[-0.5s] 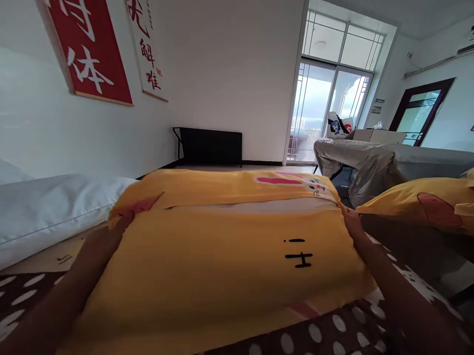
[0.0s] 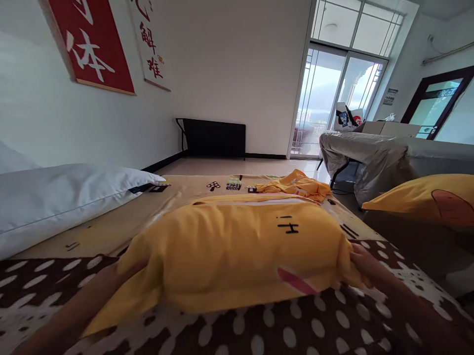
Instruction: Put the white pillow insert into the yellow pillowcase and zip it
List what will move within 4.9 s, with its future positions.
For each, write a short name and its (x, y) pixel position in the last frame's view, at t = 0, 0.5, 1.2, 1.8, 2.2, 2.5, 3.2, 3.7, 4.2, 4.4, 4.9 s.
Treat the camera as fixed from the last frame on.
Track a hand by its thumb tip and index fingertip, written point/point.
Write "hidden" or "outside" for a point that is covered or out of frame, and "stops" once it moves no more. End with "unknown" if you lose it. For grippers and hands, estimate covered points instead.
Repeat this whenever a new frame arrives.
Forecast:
pillow in yellow rabbit-print pillowcase: (241, 251) (238, 259) (246, 253) (240, 204) (239, 199) (231, 194) (240, 195) stops
right hand: (339, 253)/(335, 257) (355, 252)/(355, 252) (307, 207)/(304, 206) (352, 174)/(349, 166) (315, 202)/(311, 203) (234, 216)/(230, 218) (194, 225)/(196, 230) (185, 231)/(197, 230) (187, 229)/(197, 229) (193, 227)/(196, 227) (194, 225)/(195, 230)

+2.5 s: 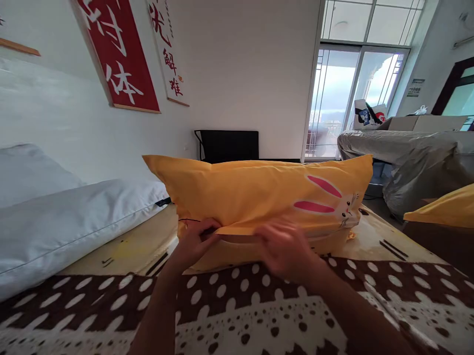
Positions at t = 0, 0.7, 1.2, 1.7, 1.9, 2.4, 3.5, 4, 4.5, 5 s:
left hand: (223, 233)/(221, 235) (227, 235)/(225, 242) (227, 236)/(224, 243) (229, 235)/(221, 241) (229, 236)/(221, 241) (229, 231)/(223, 235) (230, 228)/(226, 232) (228, 226)/(224, 239) stops
right hand: (268, 239)/(263, 240) (222, 245)/(223, 248) (213, 251)/(225, 248) (216, 249)/(224, 247) (221, 246)/(224, 245) (222, 244)/(222, 249) (229, 241)/(224, 245) (231, 239)/(228, 244) (240, 231)/(236, 237) (252, 225)/(247, 229)

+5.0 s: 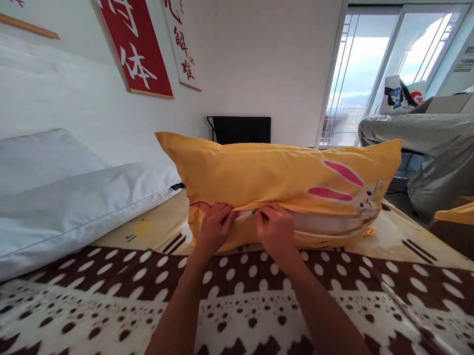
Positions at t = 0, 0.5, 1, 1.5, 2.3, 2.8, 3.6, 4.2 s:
left hand: (236, 211)/(232, 223) (229, 208)/(232, 209) (240, 210)/(239, 217) (247, 211)/(240, 224) (244, 210)/(235, 226) (242, 210)/(233, 226) (243, 210)/(237, 223) (246, 211)/(241, 222)
right hand: (260, 213)/(255, 217) (259, 222)/(253, 228) (253, 220)/(250, 224) (250, 221)/(248, 222) (253, 224)/(250, 226) (247, 220)/(243, 225) (270, 213)/(267, 215) (315, 222)/(313, 225)

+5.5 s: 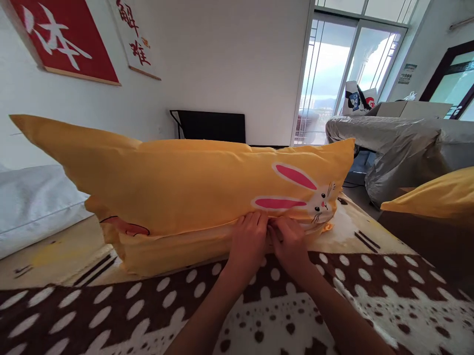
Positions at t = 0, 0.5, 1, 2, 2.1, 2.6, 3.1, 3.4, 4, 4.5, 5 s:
left hand: (263, 227)/(265, 227) (261, 225)/(264, 225) (260, 224)/(263, 225) (259, 220)/(261, 221) (259, 220)/(262, 219) (266, 230)/(280, 217) (264, 228)/(280, 216) (267, 230)/(281, 220) (266, 231)/(280, 223) stops
right hand: (271, 226)/(269, 230) (281, 221)/(281, 226) (297, 215)/(299, 222) (311, 216)/(311, 222) (316, 215)/(316, 220) (317, 222)/(318, 228) (311, 215)/(317, 213) (299, 215)/(298, 210) (317, 203)/(320, 217) (303, 211)/(307, 214) (307, 213)/(307, 216)

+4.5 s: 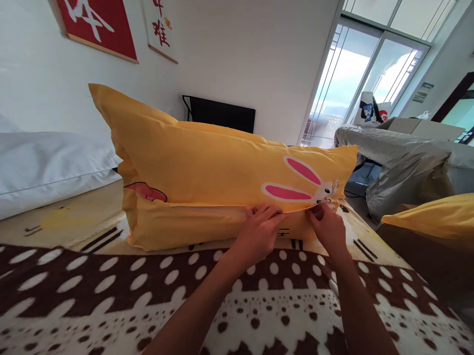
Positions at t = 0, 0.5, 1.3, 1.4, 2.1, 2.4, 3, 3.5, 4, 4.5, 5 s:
pillow in yellow rabbit-print pillowcase: (231, 185) (231, 186) (231, 185) (231, 185) (232, 185) (232, 185) (231, 185) (231, 185) (234, 185) (242, 200) (238, 206)
left hand: (276, 224)/(289, 219) (277, 224)/(288, 219) (280, 224)/(288, 221) (280, 224)/(289, 221) (266, 212)/(272, 204) (265, 207)/(264, 210) (266, 207)/(265, 213) (265, 208)/(265, 215) (238, 195)/(241, 200) (196, 199)/(203, 206) (230, 195)/(232, 203)
right hand: (309, 211)/(313, 215) (313, 213)/(312, 217) (324, 208)/(325, 214) (325, 207)/(325, 214) (332, 210)/(335, 218) (329, 210)/(330, 216) (328, 209)/(329, 215) (320, 214)/(320, 219) (322, 212)/(322, 218) (335, 223)/(330, 228) (322, 217)/(324, 226)

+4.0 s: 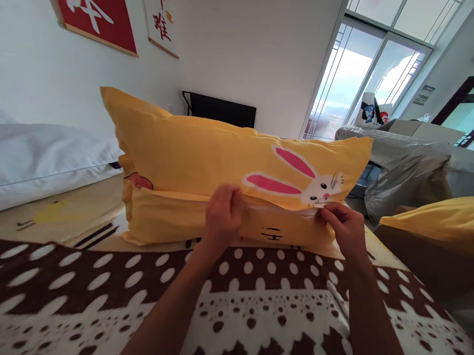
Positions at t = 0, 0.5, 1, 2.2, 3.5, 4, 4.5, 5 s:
pillow in yellow rabbit-print pillowcase: (233, 182) (241, 198) (236, 205) (230, 207) (226, 207) (230, 207) (242, 209) (239, 210)
left hand: (237, 193)/(240, 199) (193, 196)/(200, 204) (229, 193)/(230, 201) (229, 192)/(229, 204) (228, 189)/(227, 201) (242, 196)/(238, 201) (330, 228)/(329, 225) (329, 221)/(325, 228)
right hand: (322, 212)/(321, 218) (335, 223)/(330, 228) (321, 217)/(323, 226) (330, 224)/(336, 234) (326, 220)/(321, 214) (337, 216)/(332, 219) (345, 225)/(342, 232) (339, 227)/(342, 236)

